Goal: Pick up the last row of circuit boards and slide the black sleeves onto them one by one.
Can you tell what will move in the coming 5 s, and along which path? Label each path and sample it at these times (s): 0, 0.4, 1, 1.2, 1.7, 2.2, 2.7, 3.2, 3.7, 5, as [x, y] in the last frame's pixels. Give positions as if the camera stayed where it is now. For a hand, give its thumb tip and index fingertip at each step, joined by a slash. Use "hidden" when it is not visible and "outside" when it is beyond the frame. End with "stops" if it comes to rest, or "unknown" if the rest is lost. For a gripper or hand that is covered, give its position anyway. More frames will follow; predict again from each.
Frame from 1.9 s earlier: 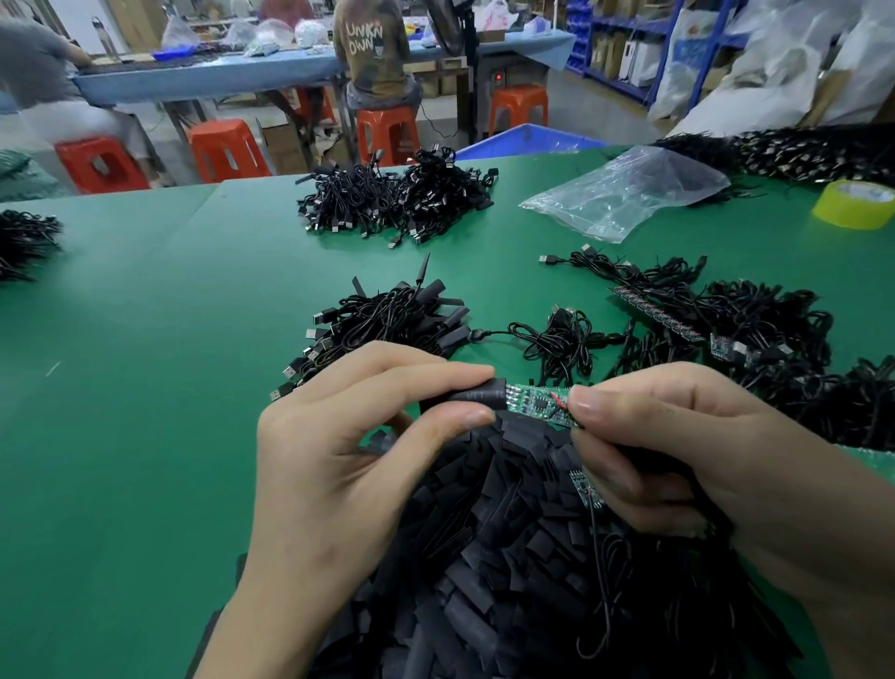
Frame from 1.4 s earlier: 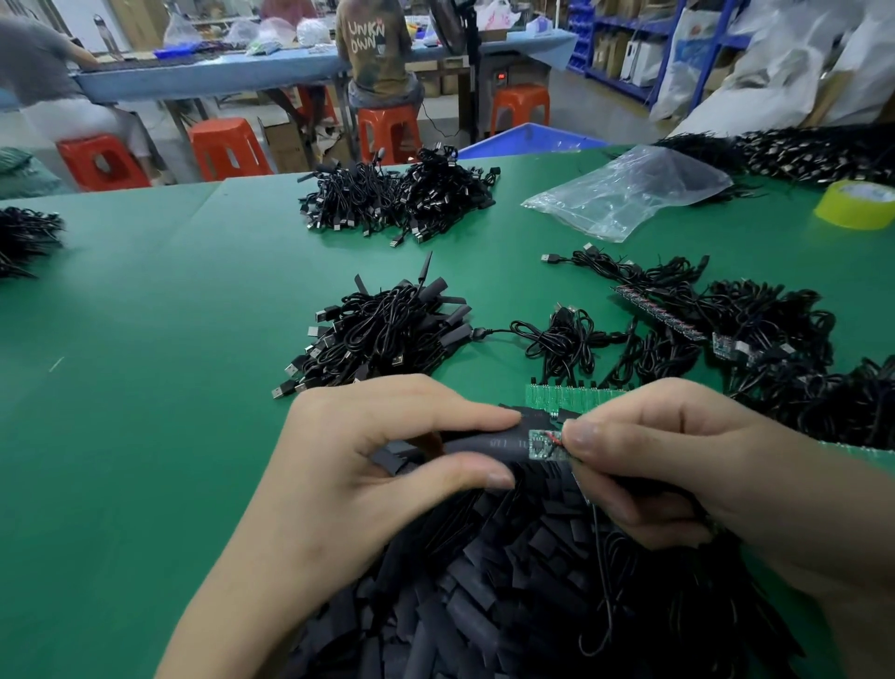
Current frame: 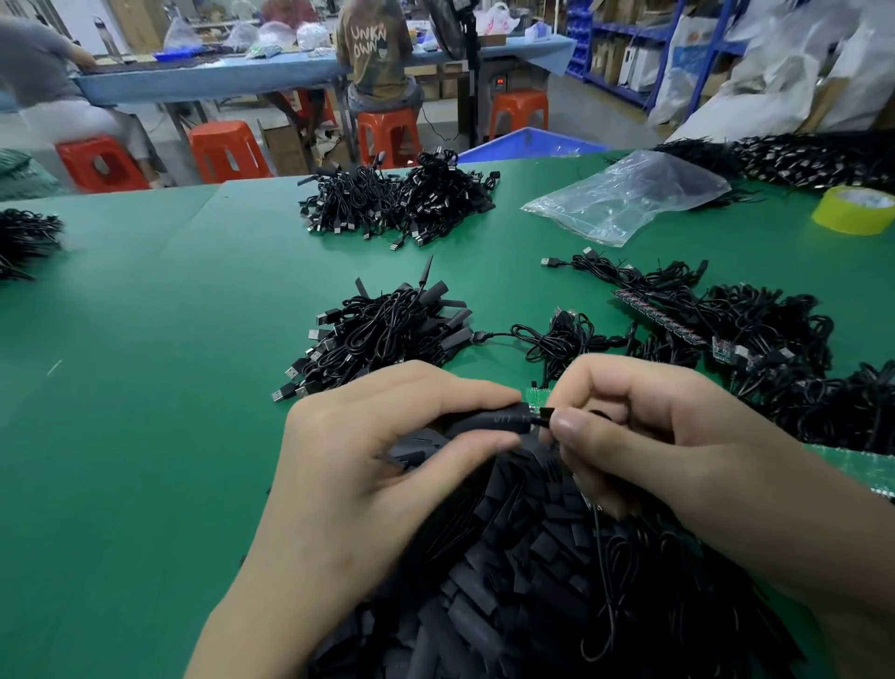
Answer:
black sleeve: [489, 420] [505, 428] [508, 379] [511, 382] [557, 299] [437, 302] hidden hidden hidden hidden
small circuit board with black cable: [533, 417] [536, 428] [538, 397] [540, 401] [577, 329] [425, 321] hidden hidden hidden hidden
row of circuit boards with cables: [615, 491] [615, 491] [615, 491] [615, 491] [615, 491] [615, 491] [634, 492] [658, 507] [677, 514] [638, 523]
small circuit board with black cable: hidden hidden hidden hidden hidden [597, 496] [612, 491] [623, 501] [632, 516] [538, 395]
right hand: [545, 418]/[554, 456] [546, 433]/[570, 477] [550, 405]/[553, 446] [549, 410]/[557, 449] [572, 349]/[565, 372] [620, 422]/[608, 418] [603, 476]/[614, 472] [612, 498]/[628, 495] [642, 510]/[644, 508] [549, 407]/[557, 457]

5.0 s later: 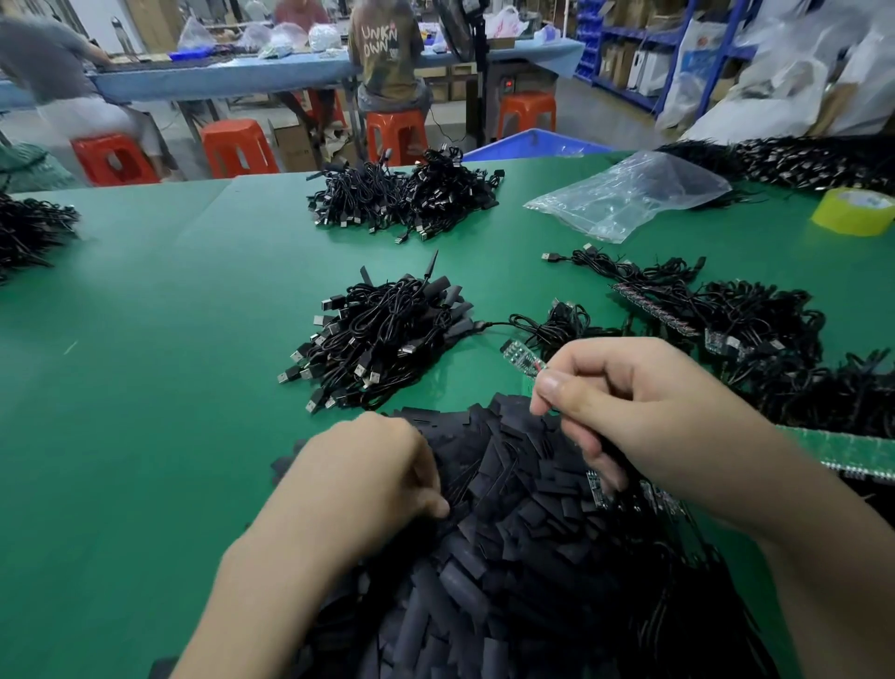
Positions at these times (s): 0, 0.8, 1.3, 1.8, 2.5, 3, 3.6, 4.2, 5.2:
small circuit board with black cable: [523, 358] [500, 383] [484, 393] [489, 389] [544, 365] [530, 373] [526, 377] [529, 395] [520, 379]
black sleeve: hidden hidden hidden [473, 458] [466, 374] [475, 390] [477, 383] [489, 401] [477, 386]
left hand: [453, 499]/[435, 492] [456, 459]/[433, 465] [455, 468]/[444, 471] [484, 455]/[479, 445] [466, 383]/[464, 360] [476, 400]/[477, 375] [479, 392]/[480, 368] [486, 414]/[493, 385] [485, 391]/[482, 364]
right hand: [537, 377]/[543, 423] [505, 404]/[541, 437] [488, 418]/[515, 442] [487, 418]/[529, 442] [558, 367]/[587, 429] [543, 371]/[578, 438] [535, 372]/[573, 437] [538, 387]/[584, 442] [533, 391]/[536, 408]

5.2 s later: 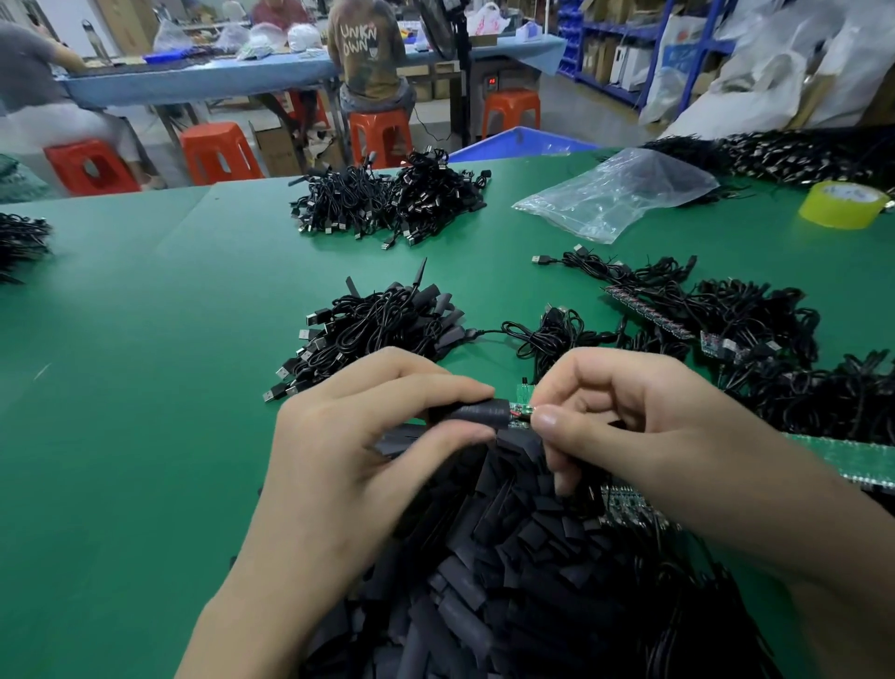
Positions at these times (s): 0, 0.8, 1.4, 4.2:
small circuit board with black cable: [517, 413] [522, 408] [519, 414] [518, 382]
black sleeve: [471, 413] [481, 408] [479, 413] [485, 368]
left hand: [480, 419]/[476, 389] [494, 412]/[490, 392] [488, 412]/[485, 392] [501, 382]/[466, 333]
right hand: [531, 418]/[535, 436] [539, 410]/[519, 412] [536, 410]/[523, 435] [525, 377]/[527, 405]

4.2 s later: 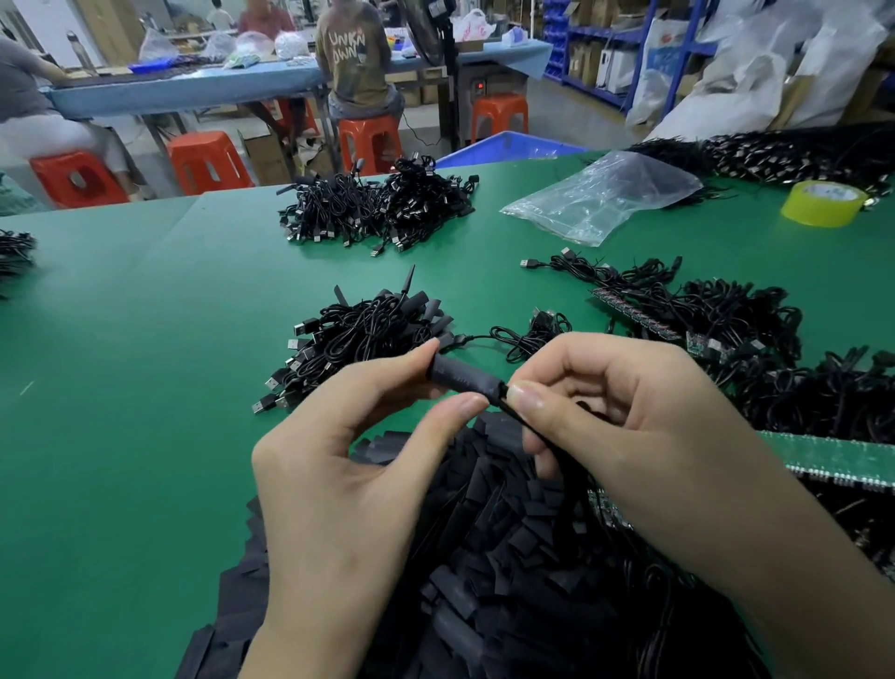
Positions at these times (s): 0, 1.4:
small circuit board with black cable: [499, 391] [481, 413]
black sleeve: [466, 378] [462, 405]
left hand: [482, 391]/[446, 343] [451, 402]/[471, 379]
right hand: [507, 386]/[509, 414] [492, 398]/[496, 430]

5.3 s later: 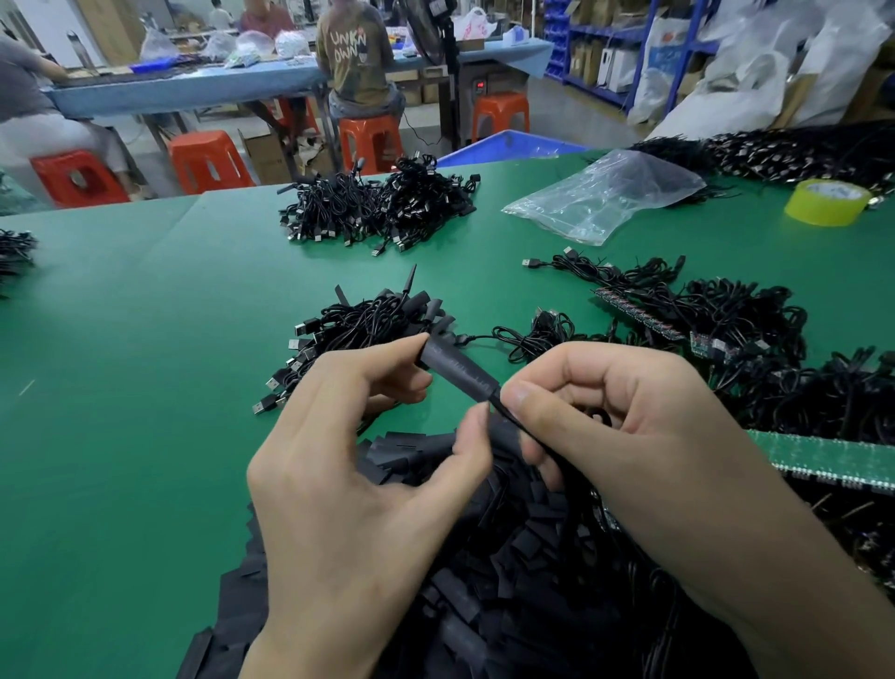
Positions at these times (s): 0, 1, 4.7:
small circuit board with black cable: [492, 392] [494, 388] [475, 407]
black sleeve: [459, 368] [459, 367] [441, 378]
left hand: [474, 395]/[433, 340] [472, 398]/[427, 335] [452, 378]/[430, 312]
right hand: [511, 394]/[499, 415] [511, 388]/[498, 401] [479, 410]/[478, 428]

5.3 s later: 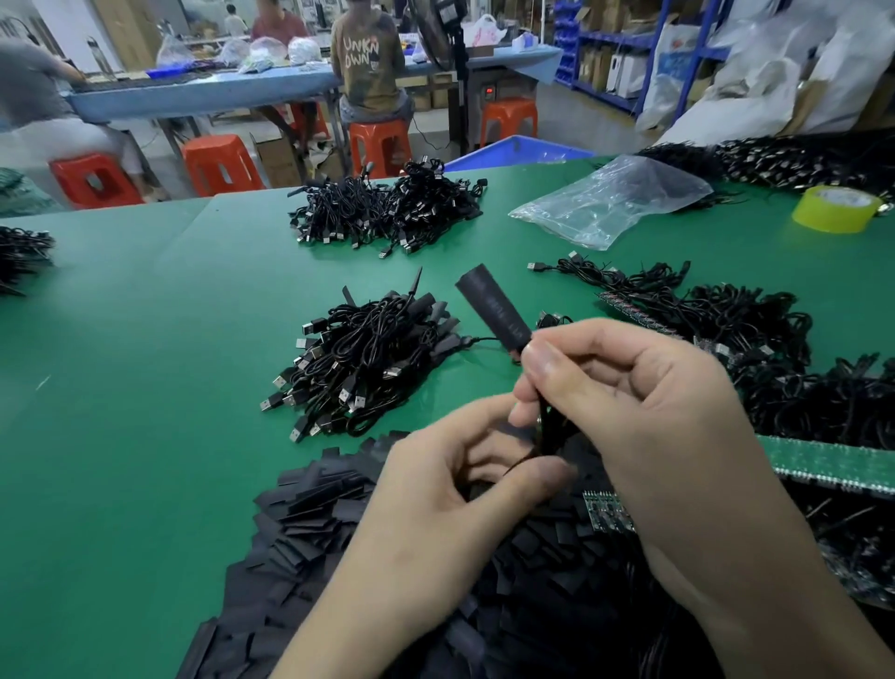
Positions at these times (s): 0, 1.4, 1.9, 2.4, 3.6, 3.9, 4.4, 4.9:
row of circuit boards with cables: [610, 511] [625, 518] [600, 504] [590, 528] hidden hidden hidden hidden
small circuit board with black cable: [592, 510] [593, 508] [555, 496] [535, 524] [538, 512] [532, 503] [563, 446] [501, 469]
left hand: [567, 475]/[562, 422] [608, 531]/[591, 509] [561, 500]/[562, 505] [541, 540]/[545, 534] [547, 535]/[534, 519] [485, 550]/[492, 549] outside outside
right hand: [525, 357]/[518, 366] [591, 519]/[600, 506] [565, 497]/[579, 507] [544, 532]/[553, 545] [552, 508]/[539, 529] [531, 523]/[526, 567] [565, 472]/[551, 515] [505, 485]/[499, 525]

